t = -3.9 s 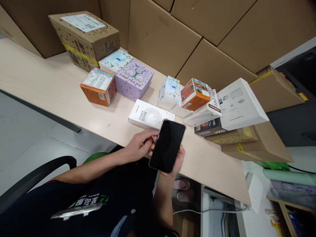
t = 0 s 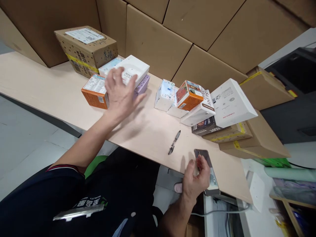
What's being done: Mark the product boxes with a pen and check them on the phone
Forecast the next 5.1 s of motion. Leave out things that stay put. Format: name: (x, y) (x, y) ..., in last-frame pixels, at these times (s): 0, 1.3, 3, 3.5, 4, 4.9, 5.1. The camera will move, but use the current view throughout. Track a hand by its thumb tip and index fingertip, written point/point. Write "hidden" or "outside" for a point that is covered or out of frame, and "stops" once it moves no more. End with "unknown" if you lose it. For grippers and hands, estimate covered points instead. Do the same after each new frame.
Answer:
Manhua tissue pack: (165, 95) (155, 131) (160, 125) (159, 124) (159, 125) (156, 123) (154, 121)
left hand: (150, 93)/(138, 78) (145, 116)/(146, 120) (142, 108)/(143, 101) (138, 106)/(142, 100) (143, 115)/(146, 105) (143, 115)/(145, 107) (141, 114)/(142, 104)
right hand: (191, 160)/(199, 155) (163, 149)/(173, 137) unknown

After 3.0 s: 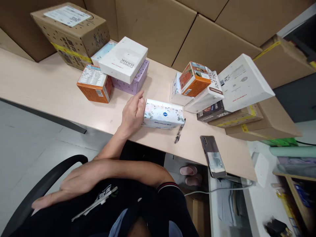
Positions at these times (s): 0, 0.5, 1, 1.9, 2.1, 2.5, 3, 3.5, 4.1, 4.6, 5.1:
black pen: (179, 132) (179, 132) (179, 132) (179, 132) (179, 132) (179, 130) (197, 125) (188, 115) (185, 115) (191, 118) (183, 129)
Manhua tissue pack: (163, 115) (163, 114) (163, 114) (160, 113) (158, 111) stops
left hand: (144, 98)/(144, 91) (140, 96)/(142, 90) (145, 106)/(147, 94) (145, 105)/(146, 97) (143, 105)/(143, 94) (160, 120)/(164, 114) (162, 123)/(165, 116) (162, 123)/(165, 116) (163, 123)/(166, 115) (163, 123)/(165, 115) (160, 122)/(163, 115)

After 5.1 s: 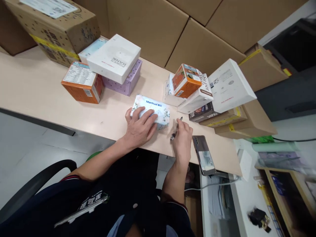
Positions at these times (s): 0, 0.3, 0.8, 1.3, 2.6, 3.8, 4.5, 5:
smartphone in clear case: (204, 155) (204, 155) (201, 153) (194, 154) (155, 136) (200, 150) (200, 151) (203, 157)
black pen: (176, 130) (167, 131) stops
Manhua tissue pack: (151, 111) (151, 111) (151, 110) (151, 111) (143, 106) (152, 112) (153, 108) (147, 88)
left hand: (154, 123)/(156, 116) (154, 123)/(157, 117) (154, 123)/(156, 117) (154, 123)/(156, 117) (152, 127)/(157, 117) (153, 124)/(154, 113) (143, 118)/(148, 102) (145, 104)/(152, 101)
right hand: (178, 129)/(175, 119) (177, 130)/(177, 120) (196, 151)/(205, 146) (205, 158)/(187, 142) (172, 126)/(151, 119) (195, 148)/(208, 142) (193, 147)/(205, 140) (182, 141)/(189, 133)

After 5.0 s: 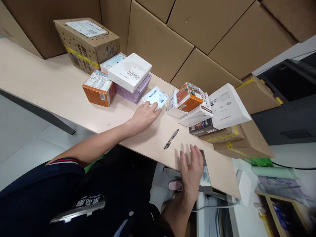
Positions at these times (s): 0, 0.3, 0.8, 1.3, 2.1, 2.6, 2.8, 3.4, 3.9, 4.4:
Manhua tissue pack: (155, 99) (153, 91) stops
orange box with colorful printed sides: (189, 97) (189, 97) (187, 96) (163, 129) (163, 128) (160, 123) (160, 123) (164, 124) (159, 124) (159, 126)
left hand: (151, 113)/(157, 111) (156, 101)/(158, 101) (157, 126)/(157, 125) (158, 136)/(161, 112) (158, 138)/(159, 118) (157, 134)/(161, 120) (156, 135)/(163, 125) (161, 144)/(155, 111) (157, 138)/(154, 113) (159, 139)/(155, 114)
right hand: (182, 153)/(189, 145) (178, 142)/(185, 133) (183, 97)/(200, 91) (175, 123)/(178, 114) (173, 125)/(174, 119) (170, 125)/(169, 119) (171, 128)/(168, 119) (180, 127)/(172, 124) (177, 127)/(176, 124) (176, 132)/(172, 130)

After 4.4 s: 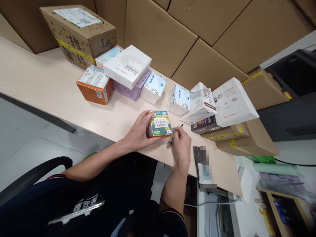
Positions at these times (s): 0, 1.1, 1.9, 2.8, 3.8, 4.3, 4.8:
smartphone in clear case: (204, 167) (204, 167) (204, 167) (204, 167) (202, 165) (196, 167) (177, 170)
black pen: (173, 136) (180, 123) (179, 124) (179, 136) (171, 134) stops
left hand: (159, 138)/(156, 112) (161, 137)/(161, 123) stops
right hand: (177, 130)/(173, 127) (169, 117)/(167, 122) (168, 117)/(165, 122) (179, 134)/(178, 124) (195, 160)/(205, 156) (192, 168)/(202, 159) (190, 161)/(168, 147)

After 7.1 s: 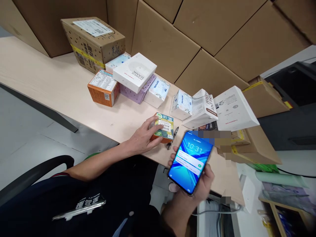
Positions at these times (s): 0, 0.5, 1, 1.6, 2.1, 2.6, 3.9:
orange box with colorful printed sides: (163, 127) (163, 128) (163, 127) (166, 119) (167, 78) (164, 81) (164, 81)
Manhua tissue pack: (182, 105) (182, 105) (182, 105) (182, 105) (182, 105) hidden (165, 126)
left hand: (160, 137)/(163, 127) (161, 137)/(163, 128) (162, 138)/(170, 132) (163, 128)/(167, 115) (175, 95)/(175, 83) unknown

